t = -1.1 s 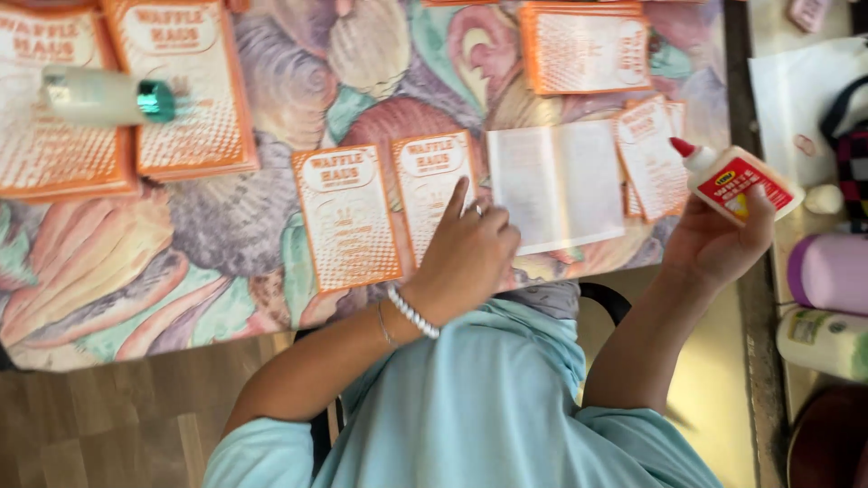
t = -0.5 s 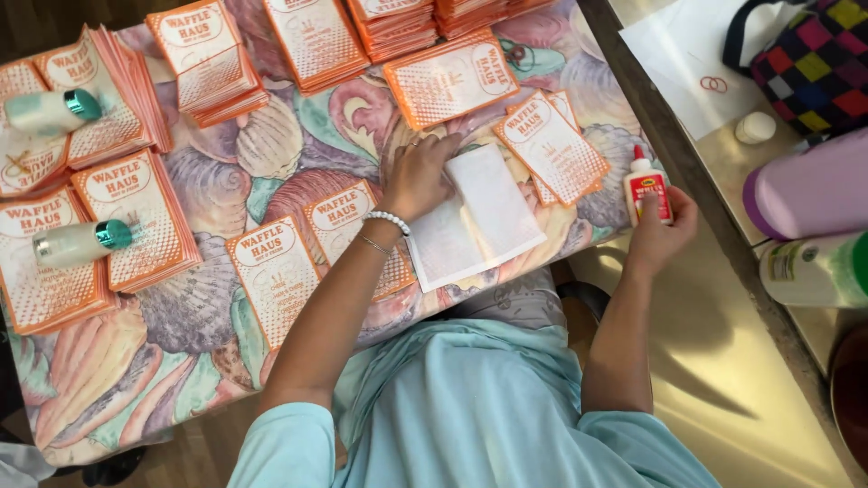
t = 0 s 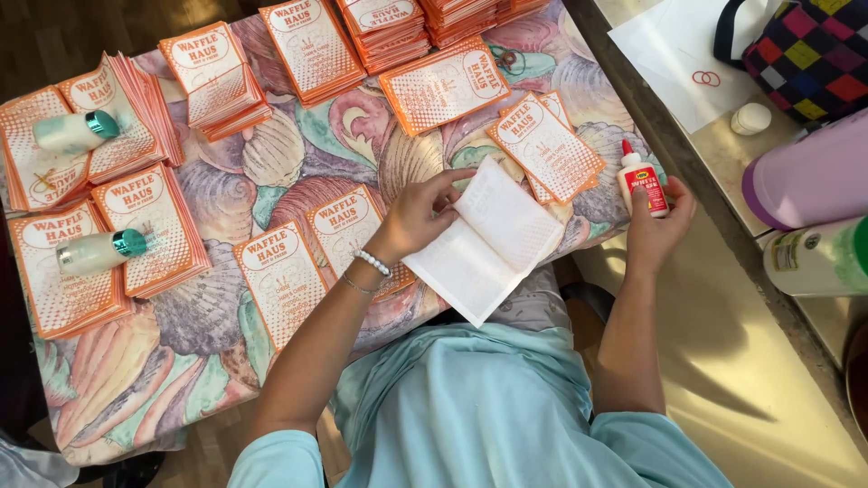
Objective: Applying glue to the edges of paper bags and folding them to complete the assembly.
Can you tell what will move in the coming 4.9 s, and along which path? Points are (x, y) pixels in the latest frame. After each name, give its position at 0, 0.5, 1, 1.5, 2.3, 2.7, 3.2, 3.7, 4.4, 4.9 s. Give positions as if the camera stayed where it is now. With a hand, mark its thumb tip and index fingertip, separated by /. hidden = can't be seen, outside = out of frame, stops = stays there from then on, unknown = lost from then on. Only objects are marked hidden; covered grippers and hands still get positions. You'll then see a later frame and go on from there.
orange and white Waffle Haus paper bag: (486, 241) (467, 327) (413, 342) (401, 320) (477, 238) (477, 259) (475, 259) (472, 263) (434, 281) (441, 286)
left hand: (451, 213)/(472, 172) (495, 376)/(497, 376) (374, 293)/(384, 264) (350, 321)/(362, 272) (447, 280)/(435, 252) (439, 243)/(438, 231) (433, 248)/(433, 242) (424, 240)/(424, 242) (414, 261)/(426, 259) (405, 258)/(407, 255)
right hand: (634, 189)/(669, 178) (681, 168)/(679, 139) (473, 305)/(444, 208) (456, 289)/(425, 226) (495, 209)/(544, 141) (502, 237)/(558, 162) (516, 224)/(567, 161) (520, 223)/(566, 166) (442, 247)/(446, 254) (516, 278)/(545, 193)

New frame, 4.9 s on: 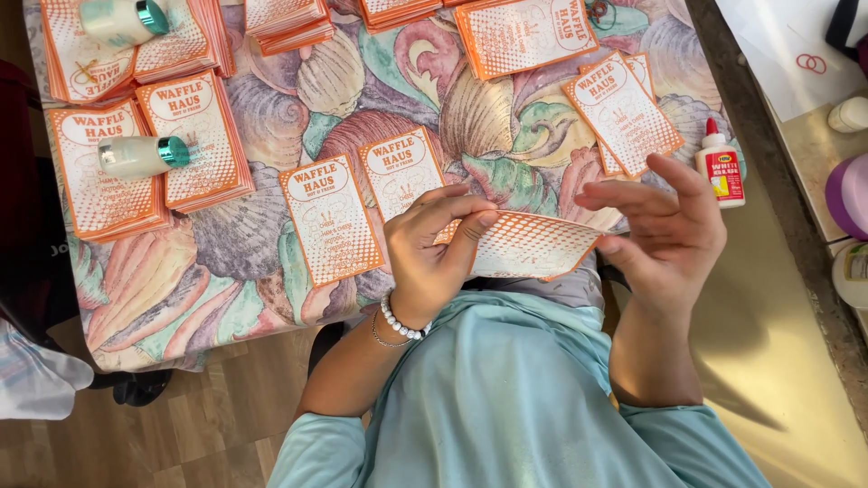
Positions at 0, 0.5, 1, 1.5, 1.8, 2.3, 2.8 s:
orange and white Waffle Haus paper bag: (522, 244) (517, 248) (504, 238) (440, 238) (451, 228) (493, 227) (536, 213)
left hand: (486, 209)/(488, 206) (482, 221)/(481, 220) (472, 218)/(484, 213) (370, 216)/(373, 216) (385, 222)/(388, 217) (430, 260)/(395, 185) (464, 197)/(462, 192)
right hand: (604, 247)/(656, 159) (579, 214)/(677, 150) (504, 237)/(519, 187) (729, 137)/(683, 149) (614, 213)/(629, 187) (539, 184)/(541, 183) (604, 217)/(623, 143)

